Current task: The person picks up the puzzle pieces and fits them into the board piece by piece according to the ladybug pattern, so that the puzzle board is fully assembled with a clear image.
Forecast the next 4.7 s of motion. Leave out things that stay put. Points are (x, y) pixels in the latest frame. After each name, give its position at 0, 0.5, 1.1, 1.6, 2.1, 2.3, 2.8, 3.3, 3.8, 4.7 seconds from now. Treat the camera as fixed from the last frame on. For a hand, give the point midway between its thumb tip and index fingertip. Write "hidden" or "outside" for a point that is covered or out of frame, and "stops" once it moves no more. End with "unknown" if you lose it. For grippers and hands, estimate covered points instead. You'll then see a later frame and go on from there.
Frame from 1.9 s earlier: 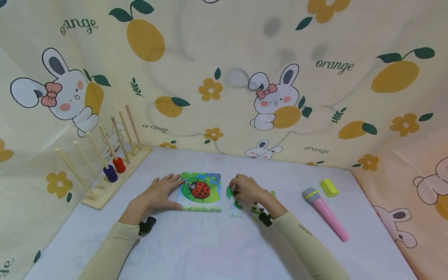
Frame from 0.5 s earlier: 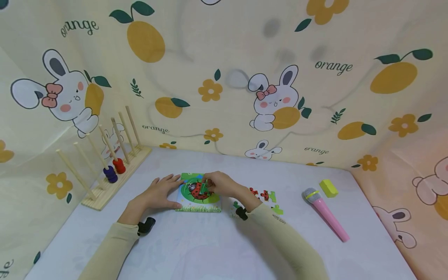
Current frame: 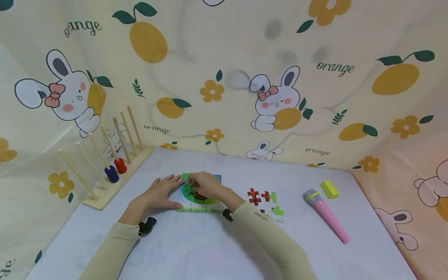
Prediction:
right hand: (195, 186) (194, 189) (194, 190) (193, 190) (192, 191) (191, 191) (188, 201) (188, 204) stops

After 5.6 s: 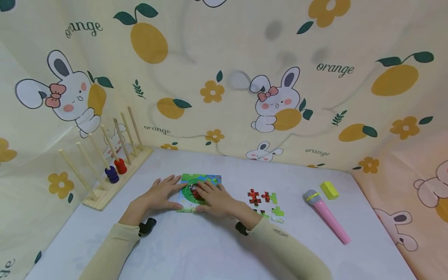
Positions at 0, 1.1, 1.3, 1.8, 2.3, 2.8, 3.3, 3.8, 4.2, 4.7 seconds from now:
red spotted puzzle piece: (254, 197) (254, 196) (254, 196) (255, 196) (256, 197) (256, 196) (256, 195) (254, 195) (231, 188) (203, 188)
right hand: (201, 198) (257, 196) (256, 196) (257, 195) (257, 199) (258, 198) (258, 198) (255, 192) (234, 184) (209, 186)

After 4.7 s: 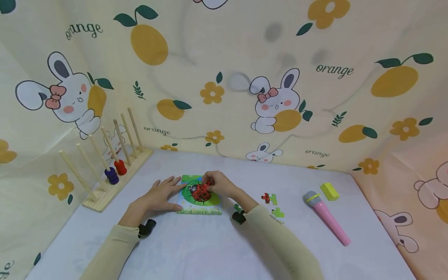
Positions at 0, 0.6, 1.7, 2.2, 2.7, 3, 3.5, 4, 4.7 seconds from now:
right hand: (209, 187) (204, 191) (202, 194) (201, 195) (201, 195) (201, 195) (201, 193) (202, 200) (202, 204)

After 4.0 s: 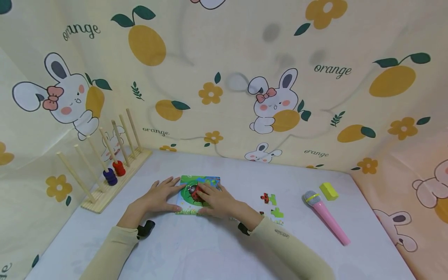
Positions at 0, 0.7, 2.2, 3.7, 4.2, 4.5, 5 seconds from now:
left hand: (188, 196) (189, 196) (196, 201) (192, 195) stops
right hand: (201, 200) (201, 204) (204, 201) (275, 196) stops

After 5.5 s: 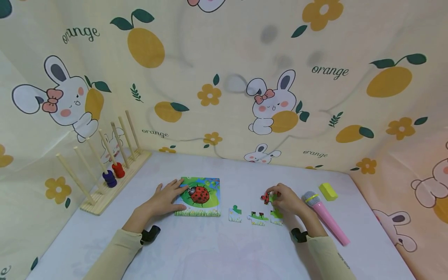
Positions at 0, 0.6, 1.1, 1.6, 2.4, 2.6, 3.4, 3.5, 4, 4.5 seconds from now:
green puzzle piece with red tab: (268, 198) (269, 199) (268, 198) (241, 189) (209, 192) stops
right hand: (273, 198) (275, 197) (273, 196) (246, 188) (214, 190) (213, 191) (212, 193) stops

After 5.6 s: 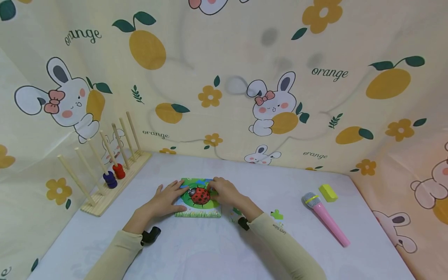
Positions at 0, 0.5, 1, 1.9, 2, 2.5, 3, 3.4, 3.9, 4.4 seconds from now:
right hand: (213, 195) (212, 197) (210, 209) unknown

